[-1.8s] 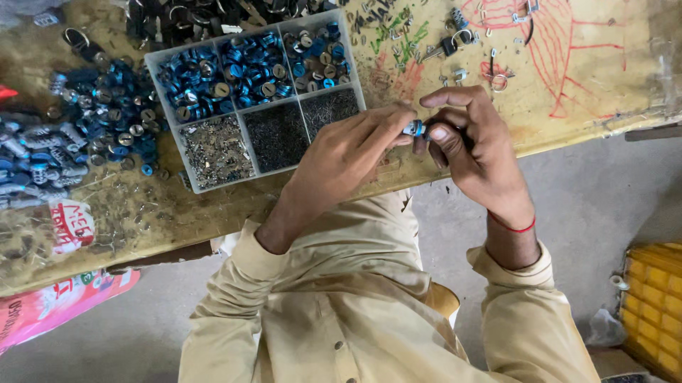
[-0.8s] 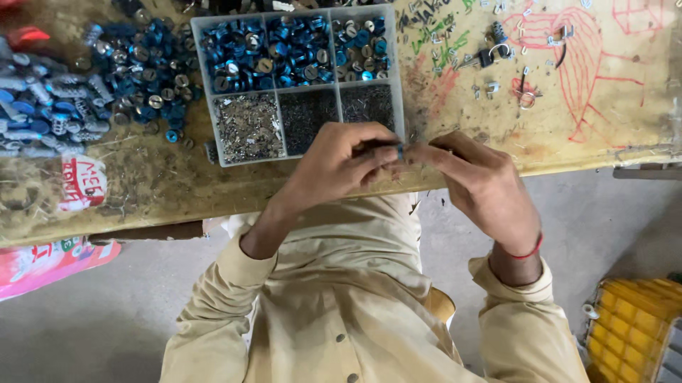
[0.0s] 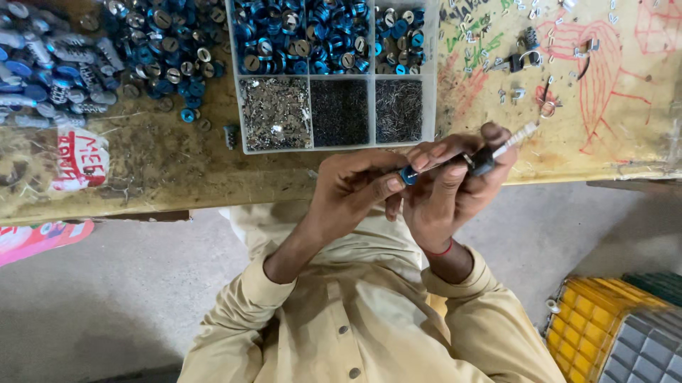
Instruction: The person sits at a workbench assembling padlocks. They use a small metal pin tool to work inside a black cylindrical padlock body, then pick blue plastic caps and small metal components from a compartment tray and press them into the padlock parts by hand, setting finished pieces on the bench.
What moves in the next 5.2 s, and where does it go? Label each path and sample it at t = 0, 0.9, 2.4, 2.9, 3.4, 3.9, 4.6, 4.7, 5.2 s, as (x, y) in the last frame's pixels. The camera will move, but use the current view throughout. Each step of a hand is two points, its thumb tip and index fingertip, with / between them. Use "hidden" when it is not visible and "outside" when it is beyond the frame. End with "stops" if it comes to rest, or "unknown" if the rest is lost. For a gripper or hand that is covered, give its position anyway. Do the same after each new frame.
grey lock cylinder: (399, 179) (336, 179) (248, 141) (270, 159) (331, 161) (347, 184) (356, 182) (357, 183) (363, 201)
black-headed keys on ring: (482, 161) (418, 161) hidden (288, 15) (479, 89) hidden hidden hidden (481, 97)
blue slotted cap: (408, 174) (343, 174) (255, 131) hidden hidden hidden hidden hidden hidden
blue slotted cap: hidden hidden hidden hidden hidden hidden (417, 36) (410, 77) (378, 191)
left hand: (397, 180)/(410, 165) (334, 182)/(345, 165) (249, 146)/(239, 124) (260, 166)/(267, 142) (324, 164)/(337, 155) (340, 184)/(353, 178) (349, 179)/(360, 175) (349, 180)/(360, 178) (354, 199)/(364, 200)
right hand: (463, 169)/(496, 131) (410, 162)/(397, 141) (293, 163)/(257, 124) (277, 23)/(287, 12) (477, 79)/(481, 70) (434, 20)/(436, 17) (428, 38)/(417, 28) (418, 77)/(407, 65) (384, 183)/(379, 180)

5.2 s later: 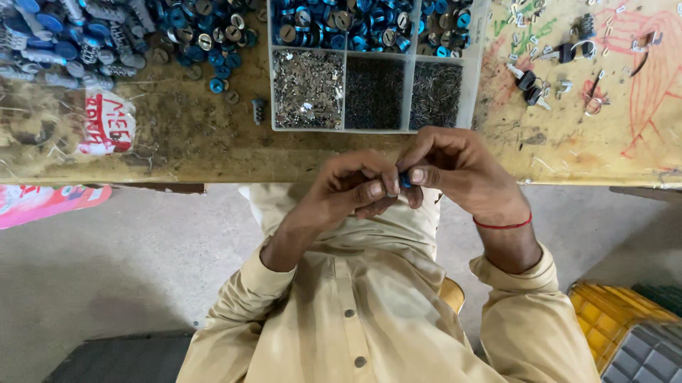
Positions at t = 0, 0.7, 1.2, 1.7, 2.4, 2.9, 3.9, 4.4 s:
grey lock cylinder: (390, 189) (379, 206) (382, 175) (408, 180) (394, 195) (399, 189) (391, 193) (395, 187)
black-headed keys on ring: (529, 85) (529, 85) (531, 83) (491, 184) (426, 203) (443, 195) (459, 178) (424, 179)
blue slotted cap: (405, 180) (387, 206) (389, 173) (414, 179) (402, 197) (412, 189) (397, 191) (402, 186)
left hand: (381, 187)/(391, 188) (381, 204)/(392, 176) (379, 175)/(391, 162) (400, 178)/(416, 170) (391, 188)/(405, 180) (381, 176)/(412, 174) (385, 192)/(398, 178) (383, 177)/(403, 163)
right hand: (412, 172)/(407, 169) (396, 204)/(414, 165) (520, 90)/(534, 76) (486, 170)/(487, 157) (423, 195)/(406, 179) (434, 197)/(435, 176) (443, 186)/(496, 103) (423, 180)/(443, 120)

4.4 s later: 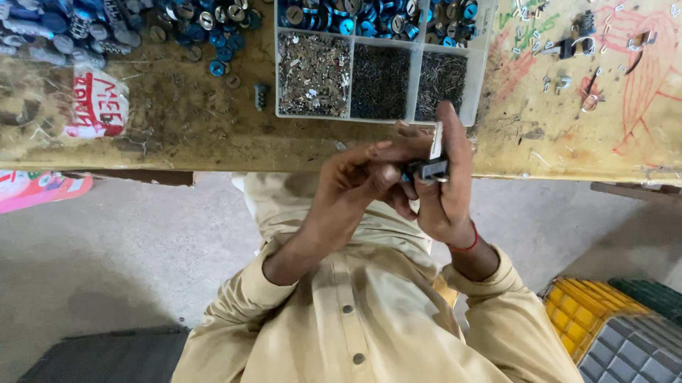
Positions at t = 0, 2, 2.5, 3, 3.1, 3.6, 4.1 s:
grey lock cylinder: hidden hidden hidden hidden hidden (428, 162) (382, 186)
black-headed keys on ring: hidden hidden hidden hidden (598, 14) (457, 165) (567, 116)
blue slotted cap: hidden hidden hidden hidden hidden (438, 160) (389, 186)
left hand: (388, 167)/(407, 154) (397, 186)/(405, 183) (394, 187)/(401, 183) (393, 184)/(400, 182) (399, 184)/(408, 175) (431, 164)/(437, 150) (376, 183)/(394, 181)
right hand: (427, 171)/(447, 111) (611, 0)/outside (575, 7)/(587, 4) outside outside/(616, 4) (458, 168)/(455, 152) (543, 157)/(611, 66)

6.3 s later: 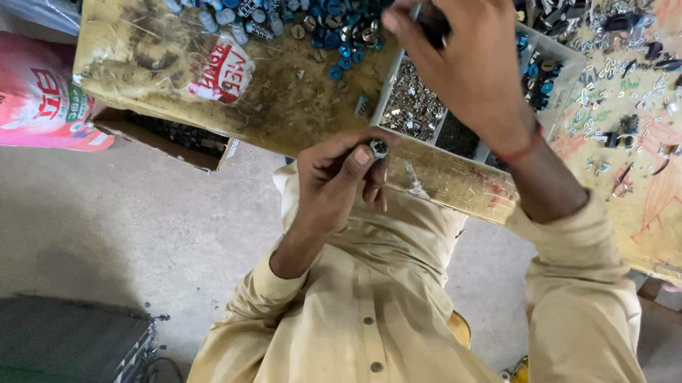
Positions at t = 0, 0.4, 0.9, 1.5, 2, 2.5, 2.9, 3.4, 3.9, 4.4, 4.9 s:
grey lock cylinder: (377, 149) (410, 164) (417, 182) (448, 198) (460, 201) (453, 212) (436, 211) (457, 212) (450, 212) hidden hidden
black-headed keys on ring: hidden hidden hidden (587, 129) (594, 130) (602, 132) (602, 132) (603, 135) (505, 205) hidden hidden
blue slotted cap: hidden hidden hidden hidden (565, 97) (457, 213) (447, 212) (463, 213) (456, 214) hidden hidden
left hand: (365, 149)/(393, 140) (396, 165)/(420, 152) (409, 178)/(427, 169) (442, 193)/(453, 195) (454, 200)/(467, 202) (449, 209)/(453, 200) (440, 217)/(455, 206) (455, 209)/(467, 207) (450, 208)/(461, 204) (451, 226)/(458, 226) (435, 181)/(447, 148)

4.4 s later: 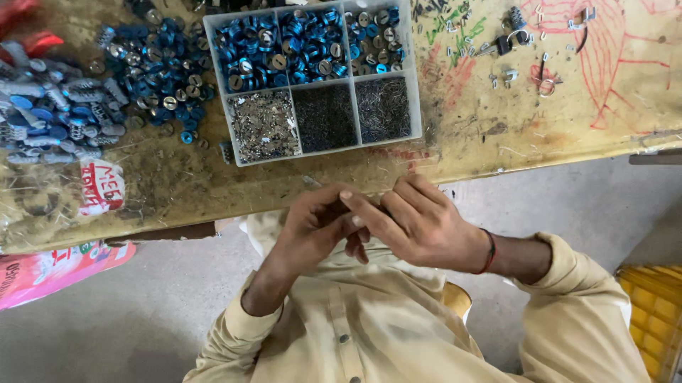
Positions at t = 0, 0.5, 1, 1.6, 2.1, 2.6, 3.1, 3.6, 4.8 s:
grey lock cylinder: hidden hidden hidden (388, 164) (365, 197) (333, 225) (323, 201) (252, 161) (213, 167)
black-headed keys on ring: hidden hidden hidden (402, 164) (379, 205) (454, 151) (350, 217) hidden hidden
blue slotted cap: hidden hidden hidden (398, 161) (374, 196) (341, 223) (326, 197) (253, 154) hidden
left hand: (360, 214)/(371, 209) (305, 187)/(315, 146) (336, 193)/(346, 174) (389, 167)/(394, 142) (368, 201)/(373, 189) (326, 227)/(345, 211) (325, 204)/(330, 187) (254, 163)/(253, 146) (196, 174)/(215, 154)
right hand: (378, 220)/(356, 186) (475, 51)/(454, 21) outside (422, 183)/(414, 138) (397, 204)/(384, 190) (462, 158)/(474, 102) (384, 212)/(334, 194) (299, 180)/(259, 142) unknown

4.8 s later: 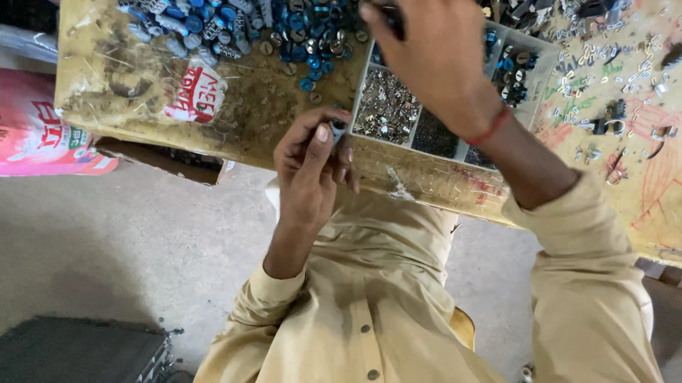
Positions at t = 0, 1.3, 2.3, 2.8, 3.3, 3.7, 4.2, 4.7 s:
grey lock cylinder: (337, 130) (431, 199) (430, 199) (429, 196) (432, 212) (421, 214) (424, 210) (454, 221)
black-headed keys on ring: hidden (592, 141) (592, 141) (592, 141) (592, 141) (592, 141) (592, 141) (573, 146)
blue slotted cap: hidden hidden hidden (480, 173) (457, 204) (429, 215) (433, 210) (461, 223)
left hand: (320, 129)/(342, 118) (422, 193)/(432, 195) (421, 193)/(433, 195) (418, 187)/(430, 192) (424, 203)/(432, 207) (420, 206)/(427, 195) (428, 209)/(440, 206) (449, 220)/(465, 217)

